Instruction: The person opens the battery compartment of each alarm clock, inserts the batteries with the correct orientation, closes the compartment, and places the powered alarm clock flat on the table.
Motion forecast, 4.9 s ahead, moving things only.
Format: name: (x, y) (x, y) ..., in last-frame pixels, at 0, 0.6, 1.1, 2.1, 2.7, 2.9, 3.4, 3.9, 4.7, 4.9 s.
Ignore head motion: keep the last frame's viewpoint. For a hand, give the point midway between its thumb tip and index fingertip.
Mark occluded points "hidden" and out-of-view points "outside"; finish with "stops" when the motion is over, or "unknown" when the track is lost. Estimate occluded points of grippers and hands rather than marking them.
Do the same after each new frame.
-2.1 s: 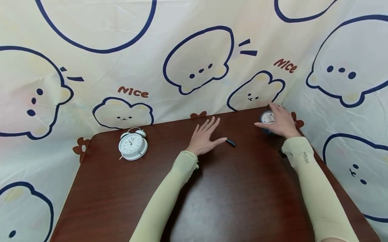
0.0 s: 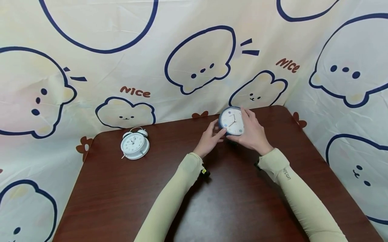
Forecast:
blue round alarm clock: (232, 122) (226, 123) (217, 128) (200, 133) (192, 138) (192, 137) (193, 137) (193, 138) stops
left hand: (219, 123) (213, 124) (202, 128) (183, 131) (176, 135) (176, 135) (183, 138) (186, 141) stops
right hand: (232, 121) (225, 121) (223, 117) (204, 125) (197, 131) (198, 131) (198, 131) (198, 132) (197, 140) (197, 140)

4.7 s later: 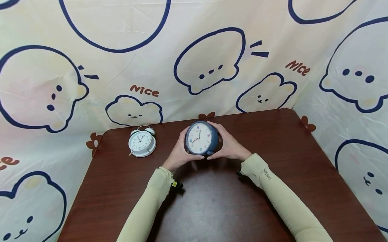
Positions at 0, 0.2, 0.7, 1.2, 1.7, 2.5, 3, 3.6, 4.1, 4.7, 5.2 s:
blue battery cover: hidden hidden hidden hidden hidden (209, 149) (205, 148) stops
left hand: (193, 141) (193, 140) (195, 138) (196, 138) (195, 138) (195, 137) (188, 135) stops
right hand: (204, 140) (204, 140) (202, 142) (203, 142) (202, 142) (204, 141) (206, 142) (206, 140) (206, 140) (201, 141) (199, 147)

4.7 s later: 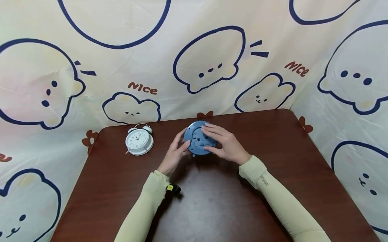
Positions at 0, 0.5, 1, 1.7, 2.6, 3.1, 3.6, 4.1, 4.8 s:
blue battery cover: (199, 145) (200, 146) (201, 146) (204, 144) (203, 142) (204, 141) (205, 139) stops

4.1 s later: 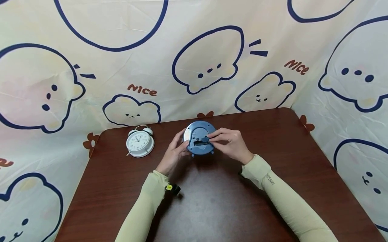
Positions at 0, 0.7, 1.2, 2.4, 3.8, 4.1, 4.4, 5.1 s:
blue and black battery: hidden hidden hidden (238, 143) hidden (235, 142) (234, 142) (227, 131)
blue battery cover: (206, 139) (207, 138) (221, 125) (251, 134) hidden hidden hidden hidden
right hand: (206, 142) (207, 139) (218, 126) (246, 132) (231, 139) (231, 143) (231, 142) (222, 134)

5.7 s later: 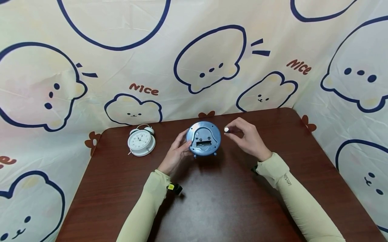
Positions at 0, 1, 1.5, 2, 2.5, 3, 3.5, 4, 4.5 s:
blue and black battery: (228, 130) (229, 132) (230, 130) (229, 133) (226, 126) (218, 132) (215, 135) (209, 143) (207, 145)
right hand: (222, 133) (223, 125) (223, 124) (222, 127) (219, 125) (213, 132) (207, 137) (204, 146) (202, 148)

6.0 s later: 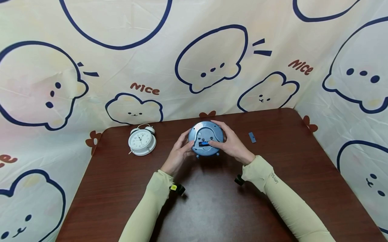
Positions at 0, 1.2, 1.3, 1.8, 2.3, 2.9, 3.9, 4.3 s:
right hand: (206, 131) (208, 134) (208, 135) (207, 136) (209, 136) (212, 135) (245, 134) (248, 136)

